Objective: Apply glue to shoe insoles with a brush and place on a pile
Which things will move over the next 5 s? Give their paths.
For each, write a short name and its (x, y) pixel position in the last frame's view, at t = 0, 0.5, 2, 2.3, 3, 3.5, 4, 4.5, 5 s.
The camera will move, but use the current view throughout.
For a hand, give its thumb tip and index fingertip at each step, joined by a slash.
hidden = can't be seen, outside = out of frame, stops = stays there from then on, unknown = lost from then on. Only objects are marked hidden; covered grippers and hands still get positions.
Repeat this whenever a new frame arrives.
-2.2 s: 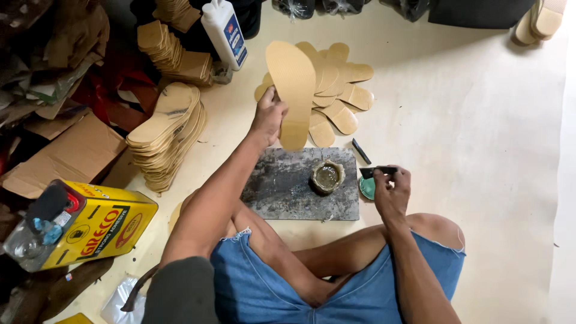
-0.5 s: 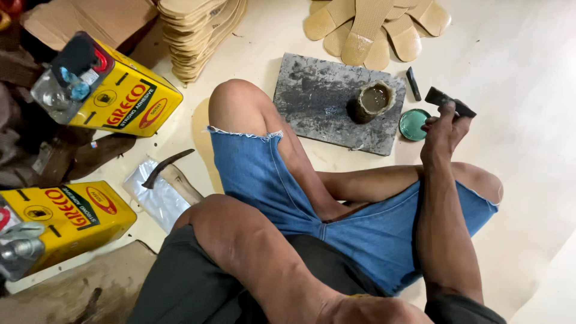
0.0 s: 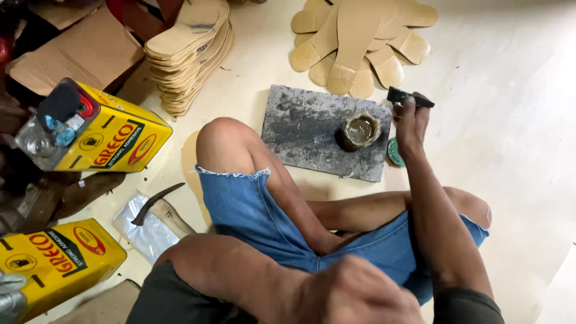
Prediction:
tan textured insole: (192, 171) (192, 171) (192, 171) (192, 171) (192, 171) (192, 171) (192, 181) (155, 171) (158, 120)
black glue brush: (410, 98) (383, 101) (413, 101) (417, 99) (384, 109) (408, 111) (408, 126) (379, 142) (372, 155)
gray stone slab: (326, 133) (328, 136) (313, 158) stops
small round glue pot: (359, 131) (360, 138) (356, 149) stops
left hand: (455, 268)/(449, 289) (320, 112)/(319, 96) (256, 124)/(248, 100) (216, 160)/(206, 137) (213, 158)/(203, 136) (144, 190)/(136, 181) (215, 196)/(189, 190) (165, 181)/(165, 168) (183, 162)/(197, 111)
right hand: (411, 100)/(413, 99) (385, 100)/(394, 87) (418, 101)/(406, 106) (415, 101)/(411, 106) (389, 107)/(382, 110) (406, 113)/(404, 113) (409, 129)/(409, 119) (382, 141)/(382, 134) (379, 144)/(378, 143)

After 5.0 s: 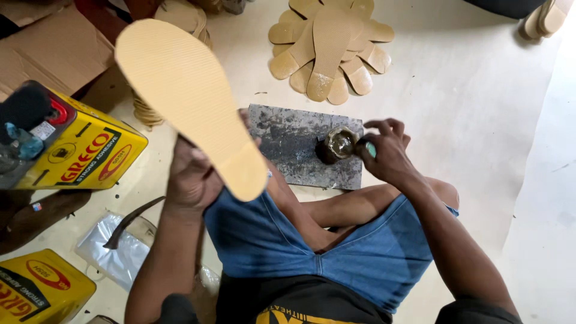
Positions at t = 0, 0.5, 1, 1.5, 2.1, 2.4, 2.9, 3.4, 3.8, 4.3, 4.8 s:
tan textured insole: (189, 106) (300, 83) (294, 80) (300, 86) (301, 87) (302, 85) (299, 88) stops
black glue brush: (362, 147) (405, 133) (346, 144) (369, 127) (375, 134) (383, 121) (379, 127) (354, 147) (348, 149) (362, 143) (340, 162)
left hand: (205, 153)/(212, 104) (317, 115)/(322, 81) (319, 120)/(320, 85) (322, 131)/(324, 90) (325, 132)/(328, 90) (324, 134)/(328, 92) (322, 134)/(325, 94) (323, 138)/(325, 96) (326, 134)/(323, 93) (326, 134)/(323, 93) (328, 133)/(328, 94)
right hand: (367, 136)/(367, 135) (394, 137)/(389, 129) (347, 138)/(346, 128) (363, 132)/(363, 124) (370, 132)/(369, 125) (384, 123)/(380, 119) (381, 129)/(377, 125) (356, 141)/(354, 136) (350, 143)/(349, 137) (354, 146)/(350, 137) (343, 155)/(339, 148)

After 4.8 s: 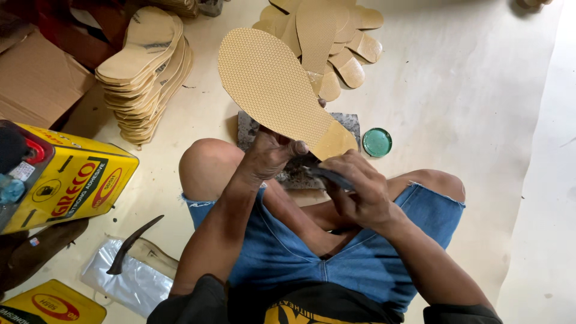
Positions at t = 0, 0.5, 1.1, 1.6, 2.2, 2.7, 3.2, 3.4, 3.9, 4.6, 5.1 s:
tan textured insole: (279, 96) (281, 96) (279, 96) (278, 96) (287, 102) (292, 102) (296, 109) (280, 98) (271, 92) (270, 95) (250, 90)
black glue brush: (329, 176) (352, 144) (337, 157) (335, 165) (380, 154) (367, 153) (350, 135) (347, 160) (360, 137) (351, 131) (350, 142)
left hand: (314, 144)/(310, 103) (303, 136)/(307, 107) (306, 133)/(309, 106) (287, 129)/(294, 106) (267, 116)/(290, 90) (270, 113)/(300, 94) (273, 114)/(300, 94) (268, 112)/(286, 87) (274, 116)/(279, 102) (285, 121)/(286, 96) (272, 108)/(262, 87)
right hand: (331, 169)/(326, 162) (353, 143)/(350, 139) (340, 155)/(332, 151) (334, 162)/(326, 157) (365, 155)/(361, 146) (354, 160)/(348, 152) (351, 136)/(341, 132) (346, 154)/(338, 151) (362, 141)/(356, 142) (353, 130)/(349, 127) (347, 143)/(348, 141)

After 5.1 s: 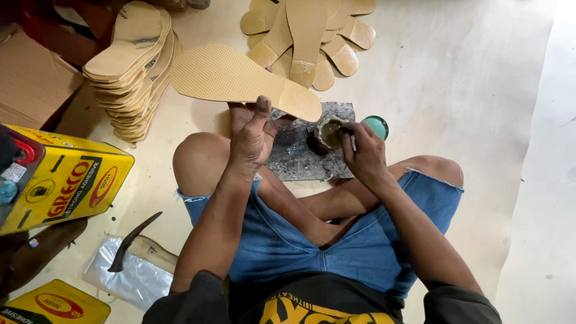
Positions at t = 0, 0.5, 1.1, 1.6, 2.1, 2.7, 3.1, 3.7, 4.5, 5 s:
tan textured insole: (241, 81) (256, 80) (266, 88) (271, 88) (274, 96) (279, 98) (267, 88) (271, 88) (295, 99) (295, 101)
black glue brush: (346, 131) (357, 148) (330, 139) (328, 162) (329, 181) (337, 143) (343, 138) (361, 130) (364, 119) (377, 143)
left hand: (264, 98)/(253, 77) (268, 100)/(262, 78) (291, 118)/(288, 94) (280, 107)/(286, 88) (266, 102)/(276, 90) (263, 105)/(283, 82) (253, 98)/(273, 74) (263, 106)/(277, 80) (278, 115)/(304, 93) (271, 112)/(300, 97)
right hand: (343, 132)/(343, 130) (348, 144)/(349, 149) (334, 137)/(324, 128) (335, 163)/(320, 155) (336, 178)/(320, 167) (343, 156)/(331, 144) (332, 150)/(328, 140) (357, 123)/(349, 124) (366, 117)/(363, 115) (364, 147)/(357, 138)

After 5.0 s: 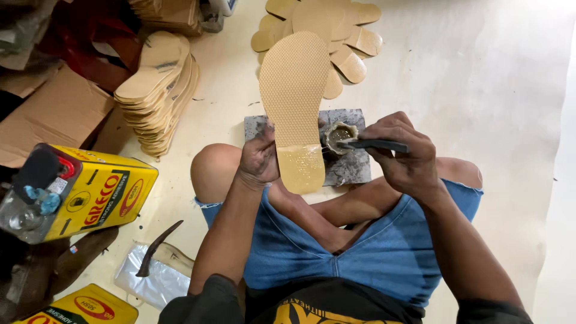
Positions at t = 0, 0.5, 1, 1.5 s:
tan textured insole: (295, 110) (284, 106) (273, 99) (281, 102)
black glue brush: (373, 144) (370, 123) (356, 137) (358, 147)
left hand: (273, 121)/(300, 106) (263, 117)/(293, 99) (261, 116)/(280, 90) (268, 116)/(288, 93)
right hand: (360, 149)/(352, 141) (366, 126)/(362, 119) (354, 132)/(352, 126) (355, 148)/(352, 148)

